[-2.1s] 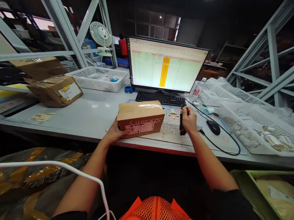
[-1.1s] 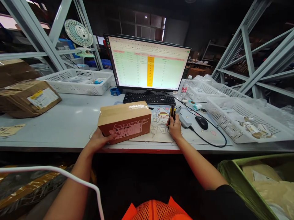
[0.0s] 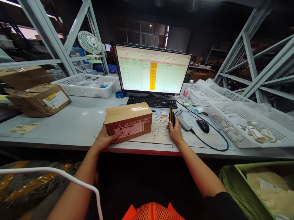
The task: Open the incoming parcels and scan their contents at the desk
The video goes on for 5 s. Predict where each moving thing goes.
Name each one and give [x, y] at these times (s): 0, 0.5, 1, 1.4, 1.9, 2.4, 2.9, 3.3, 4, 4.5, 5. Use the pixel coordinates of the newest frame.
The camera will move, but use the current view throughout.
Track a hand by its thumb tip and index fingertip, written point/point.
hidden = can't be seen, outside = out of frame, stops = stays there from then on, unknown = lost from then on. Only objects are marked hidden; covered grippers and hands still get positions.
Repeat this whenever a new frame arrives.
small brown cardboard box: [129, 122] [143, 123] [142, 122] [135, 121] [136, 121] [138, 122] [140, 122] [140, 122] [137, 123] [140, 122] [140, 119]
black and yellow utility knife: [172, 117] [172, 122] [176, 119] [170, 119] [170, 120] [174, 127] [123, 105] [123, 108] [170, 118] [170, 129] [170, 129]
left hand: [122, 132]/[113, 120] [142, 162]/[142, 149] [135, 130]/[127, 114] [126, 129]/[126, 118] [127, 129]/[126, 120] [127, 129]/[126, 118] [126, 131]/[125, 114] [126, 131]/[124, 113] [128, 122]/[121, 107] [139, 119]/[135, 117] [139, 118]/[135, 117]
right hand: [170, 121]/[172, 115] [170, 121]/[175, 115] [174, 117]/[170, 110] [169, 117]/[164, 110] [169, 118]/[163, 111] [175, 125]/[168, 116] [130, 106]/[123, 104] [134, 107]/[126, 106] [175, 121]/[170, 115] [155, 108]/[153, 104] [141, 96]/[146, 101]

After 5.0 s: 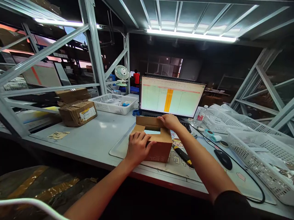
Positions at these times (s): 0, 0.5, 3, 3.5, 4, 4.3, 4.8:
light blue beauty product box: hidden [154, 134] hidden [155, 134] [162, 152] [165, 157] [138, 132]
grey barcode scanner: [188, 153] [188, 153] [188, 153] [194, 143] [204, 137] [189, 133] [192, 138]
left hand: [154, 140]/[150, 138] [151, 141]/[148, 145] unknown
right hand: [158, 118]/[161, 122] [159, 119]/[162, 124] [256, 187]/[250, 169] [192, 147]/[198, 145] [204, 139]/[213, 148] [188, 137]/[198, 145] [190, 142]/[194, 142]

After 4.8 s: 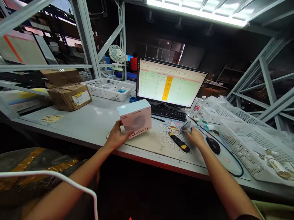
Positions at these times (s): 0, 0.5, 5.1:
grey barcode scanner: [187, 126] [191, 133] [191, 133]
left hand: [132, 130]/[125, 121] [134, 136]/[126, 128] unknown
right hand: [185, 130]/[189, 130] [172, 119]/[174, 117] [150, 129]/[149, 125]

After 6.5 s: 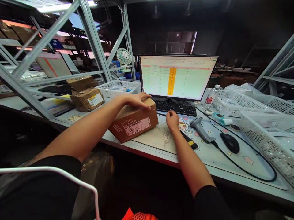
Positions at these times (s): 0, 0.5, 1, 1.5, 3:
grey-green woven sack with yellow tape: [94, 177] [94, 177] [14, 219] outside outside
left hand: [149, 109]/[151, 97] [109, 139]/[111, 138] [90, 179]/[87, 177] [81, 198]/[85, 199] outside
right hand: [168, 113]/[166, 112] [152, 131]/[152, 134] [97, 193]/[100, 177] outside outside

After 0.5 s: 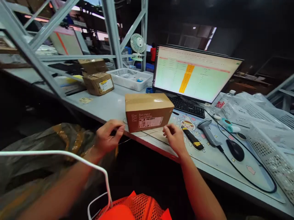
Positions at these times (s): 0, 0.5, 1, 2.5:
grey-green woven sack with yellow tape: [53, 156] [26, 183] outside outside
left hand: [124, 126]/[125, 126] [96, 159]/[93, 156] [89, 174]/[92, 176] outside
right hand: [164, 125]/[163, 128] [103, 173]/[106, 159] [98, 205]/[102, 209] outside/[78, 213]

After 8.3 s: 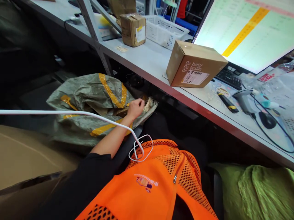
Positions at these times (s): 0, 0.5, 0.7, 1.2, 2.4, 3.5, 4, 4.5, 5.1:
grey barcode scanner: [246, 103] [246, 103] [246, 103] [246, 103] [246, 103] [246, 103] [246, 103] [246, 103] [242, 95]
grey-green woven sack with yellow tape: [99, 109] [98, 108] [101, 107] [106, 111] [111, 109] [106, 111] [103, 111] [128, 84] [128, 84]
left hand: [144, 102]/[145, 103] [156, 110]/[153, 110] [142, 109]/[142, 111] [95, 111]/[93, 108] [119, 101]/[119, 101] [125, 146]/[118, 150] [125, 118]/[124, 117] [186, 53]/[182, 41] [198, 49]/[194, 54]

